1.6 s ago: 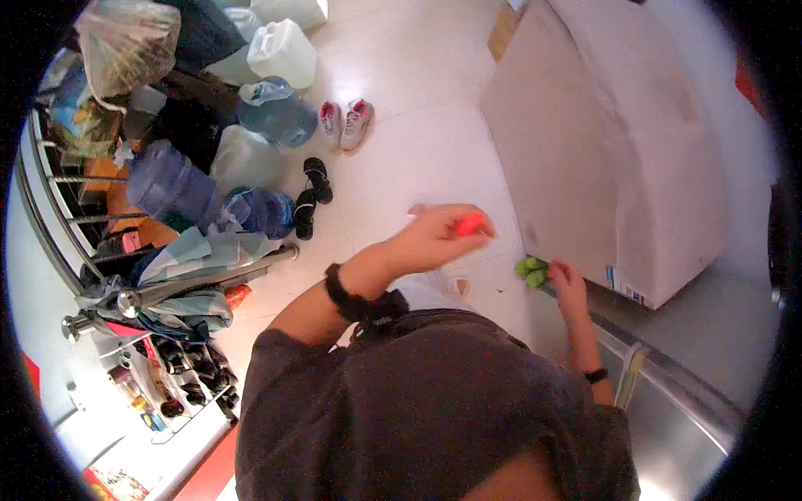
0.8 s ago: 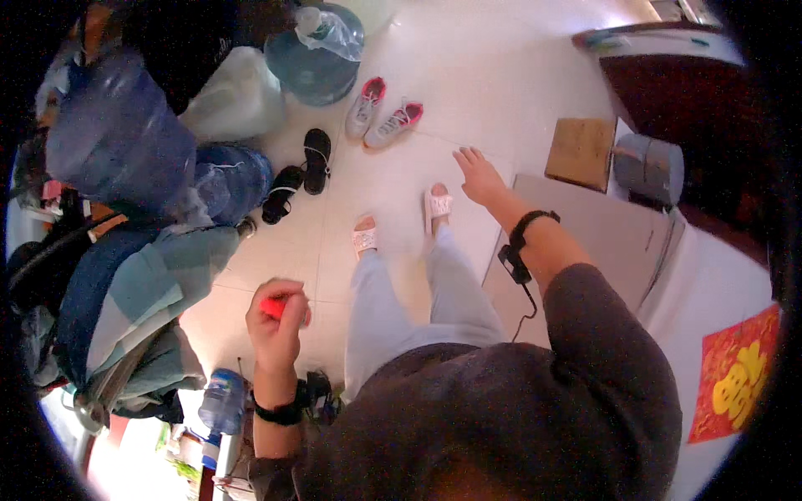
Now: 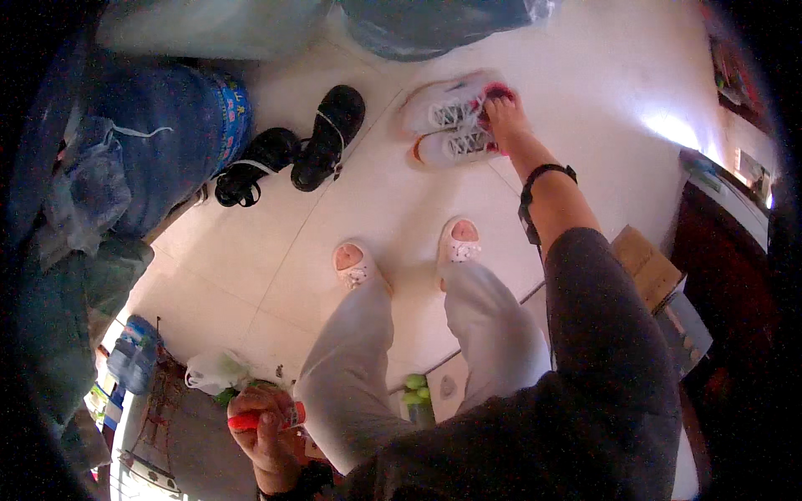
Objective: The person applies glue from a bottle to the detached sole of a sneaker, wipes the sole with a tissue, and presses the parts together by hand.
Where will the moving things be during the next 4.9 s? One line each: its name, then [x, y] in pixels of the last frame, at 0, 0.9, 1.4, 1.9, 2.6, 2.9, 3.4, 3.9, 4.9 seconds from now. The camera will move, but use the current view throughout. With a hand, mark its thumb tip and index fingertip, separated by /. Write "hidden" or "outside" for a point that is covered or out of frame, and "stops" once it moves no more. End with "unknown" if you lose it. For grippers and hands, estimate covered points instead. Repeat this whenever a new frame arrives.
white glue bottle with red label: [289, 416] outside outside hidden hidden hidden [82, 438] [107, 451] [162, 465]
red glue bottle cap: [246, 422] outside outside hidden hidden hidden [86, 443] [112, 457] [164, 466]
gray and pink sneaker with loose orange sole: [457, 145] [296, 483] outside hidden hidden hidden [71, 415] [89, 428] [140, 452]
gray and pink sneaker: [451, 104] [276, 496] hidden hidden hidden hidden [65, 399] [85, 416] [134, 443]
left hand: [270, 414]/[268, 407] outside outside unknown
right hand: [498, 136]/[492, 109] [364, 419]/[359, 381] outside/[137, 498] unknown

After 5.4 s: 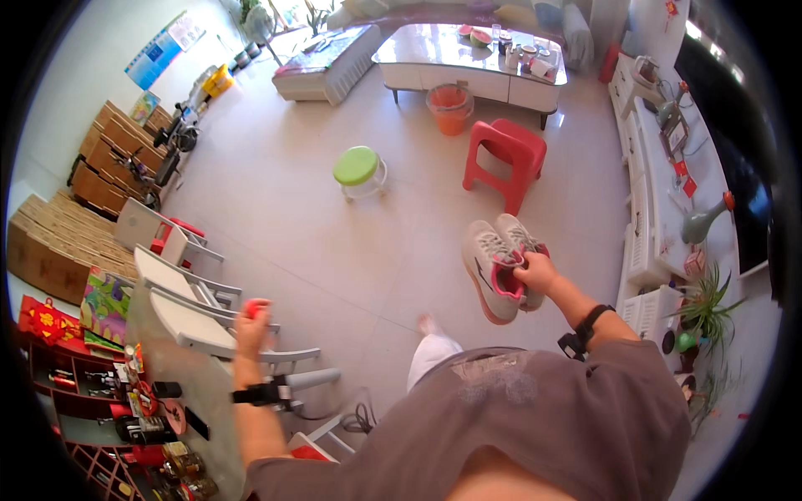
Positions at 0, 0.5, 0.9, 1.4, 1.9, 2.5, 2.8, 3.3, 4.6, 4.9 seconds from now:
white glue bottle with red label: [264, 336] hidden hidden hidden hidden hidden [397, 102] [421, 110] [432, 109] [434, 109]
red glue bottle cap: [253, 308] [323, 213] [388, 206] [360, 138] [356, 114] [342, 113] [399, 99] [419, 102] [426, 100] [427, 100]
gray and pink sneaker with loose orange sole: [491, 272] [447, 179] [427, 122] [417, 94] [403, 87] [415, 120] [423, 141] stops
gray and pink sneaker: [523, 254] [476, 174] [452, 117] [444, 100] [426, 99] [437, 143] [441, 162] [444, 167] [436, 149] [436, 149]
left hand: [265, 309]/[268, 303] [329, 220]/[332, 215] [387, 212]/[393, 210] [357, 141]/[355, 145] [352, 115]/[350, 118] [336, 107]/[335, 113] [404, 102]/[406, 105] [423, 100]/[429, 106] [426, 101]/[431, 98] [426, 99]/[429, 100]
right hand: [516, 271]/[523, 266] [473, 187]/[482, 190] [450, 130]/[458, 133] [437, 109]/[447, 115] [416, 107]/[423, 112] [421, 147]/[429, 152] [426, 167]/[433, 172] [429, 180]/[435, 183] [427, 111]/[430, 113] [430, 111]/[437, 111]

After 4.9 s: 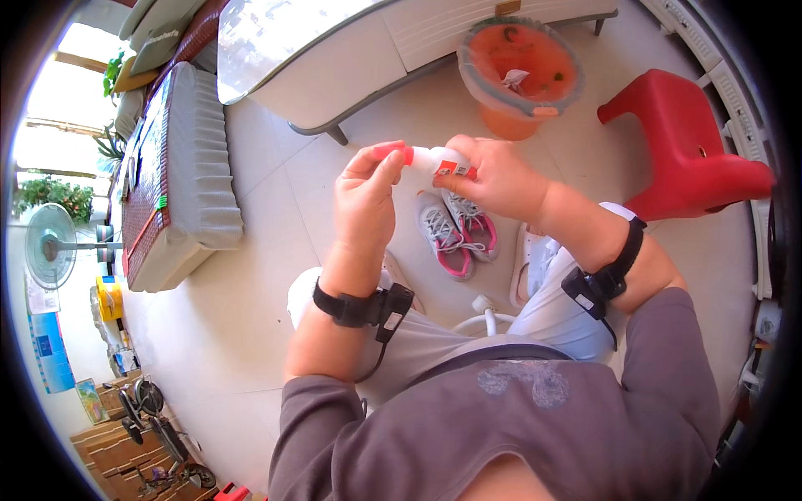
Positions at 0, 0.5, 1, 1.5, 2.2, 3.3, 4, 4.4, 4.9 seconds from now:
white glue bottle with red label: [445, 164] [411, 159] [400, 162] [407, 165] [405, 160] [442, 122] [448, 101] stops
red glue bottle cap: [396, 154] [361, 146] [342, 146] [340, 149] [333, 151] [260, 63] [252, 64] stops
left hand: [394, 155]/[399, 145] [366, 148]/[374, 141] [340, 145]/[350, 144] [359, 155]/[367, 126] [344, 141]/[351, 138] [258, 67]/[243, 72] [438, 225]/[429, 234] [446, 229]/[428, 245] [441, 244]/[431, 246]
right hand: [440, 183]/[451, 162] [411, 180]/[415, 172] [399, 175]/[405, 180] [409, 167]/[411, 180] [408, 175]/[407, 170] [442, 146]/[430, 120] [447, 117]/[441, 104] [462, 116]/[460, 98] [458, 106]/[459, 94]

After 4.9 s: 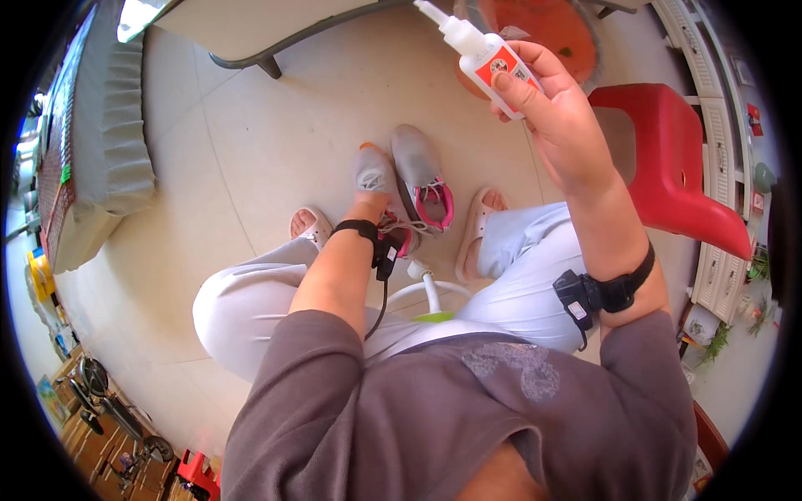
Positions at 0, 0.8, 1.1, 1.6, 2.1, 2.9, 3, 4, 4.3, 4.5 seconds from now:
white glue bottle with red label: [495, 70] [524, 60] [512, 45] [526, 47] [507, 7] outside stops
gray and pink sneaker with loose orange sole: [380, 194] [479, 197] [509, 258] [506, 237] [442, 223] [277, 121] [277, 123] [476, 186] [459, 194] [453, 191]
left hand: [389, 198]/[376, 198] [433, 198]/[396, 112] [452, 191]/[426, 134] [450, 195]/[435, 139] [434, 165]/[393, 110] [373, 111]/[341, 67] [373, 111]/[341, 67] [454, 167]/[432, 101] [455, 162]/[431, 103] [452, 163]/[425, 99]
right hand: [503, 78]/[496, 55] [485, 75]/[505, 35] [481, 73]/[491, 38] [499, 65]/[508, 40] [505, 17]/[496, 7] outside [383, 6]/outside [516, 49]/[515, 73] [508, 61]/[503, 75] [485, 82]/[487, 75]

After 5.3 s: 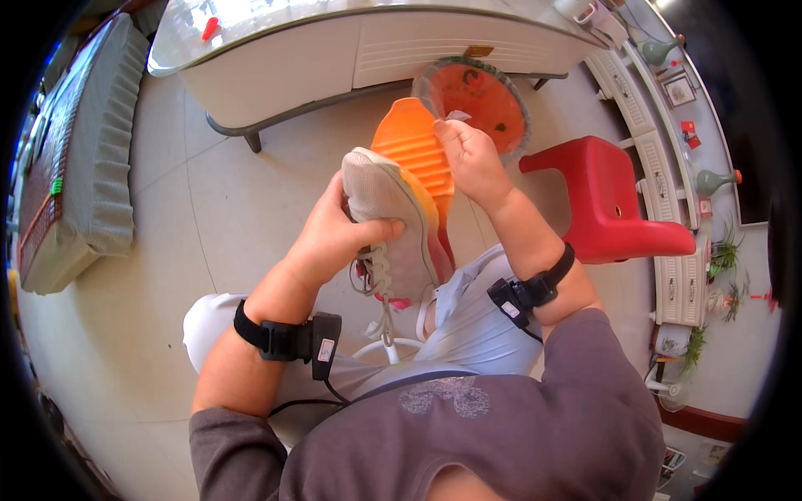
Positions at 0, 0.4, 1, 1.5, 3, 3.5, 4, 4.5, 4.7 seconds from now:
gray and pink sneaker with loose orange sole: [399, 219] [394, 224] [384, 222] [374, 212] [360, 173] [371, 182] [369, 194] [365, 215] [355, 209]
left hand: [399, 226]/[378, 175] [384, 216]/[372, 173] [378, 214]/[362, 170] [369, 203]/[346, 159] [353, 192]/[319, 152] [375, 212]/[357, 173] [375, 240]/[336, 149] [364, 265]/[338, 156] [359, 244]/[326, 145]
right hand: [431, 129]/[433, 142] [430, 160]/[422, 154] [432, 169]/[417, 158] [418, 164]/[419, 162] [419, 156]/[404, 166] [425, 149]/[411, 157] [427, 147]/[412, 154] [419, 150]/[401, 162] [404, 155]/[388, 159]

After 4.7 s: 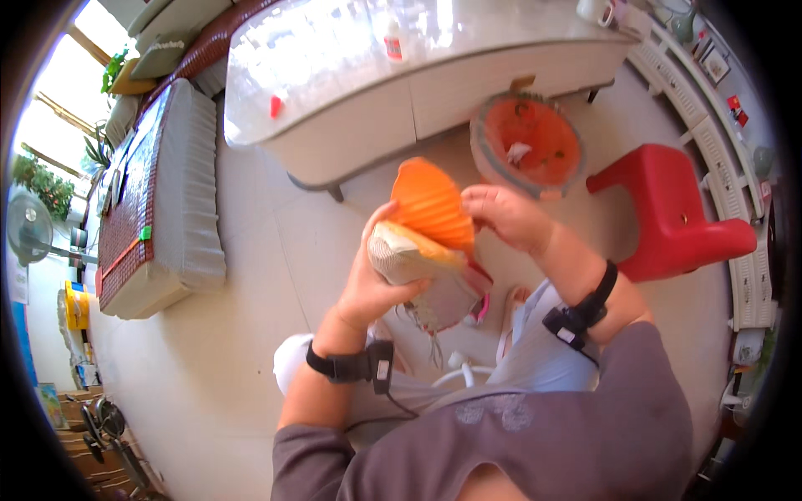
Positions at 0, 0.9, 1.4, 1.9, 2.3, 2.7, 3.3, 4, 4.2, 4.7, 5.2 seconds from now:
white glue bottle with red label: [393, 44] [434, 63] [504, 195] [516, 193] [516, 202] [516, 200] [522, 221] [511, 226] [503, 233] [516, 232] [508, 220]
gray and pink sneaker with loose orange sole: [426, 257] [395, 223] [419, 240] [424, 250] [427, 252] [436, 254] [448, 255] [452, 255] [452, 255] [461, 254] [463, 254]
left hand: [430, 286]/[396, 205] [406, 250]/[360, 183] [437, 273]/[384, 192] [454, 286]/[398, 199] [453, 285]/[404, 199] [464, 296]/[415, 205] [476, 297]/[428, 206] [483, 294]/[437, 206] [482, 296]/[439, 208] [484, 289]/[442, 210] [483, 287]/[448, 211]
right hand: [464, 206]/[452, 210] [434, 82]/[439, 66] [513, 220]/[511, 180] [525, 204]/[512, 181] [516, 216]/[511, 191] [500, 214]/[493, 181] [510, 224]/[517, 175] [517, 226]/[519, 180] [506, 232]/[510, 187] [536, 211]/[540, 168] [518, 208]/[524, 166]

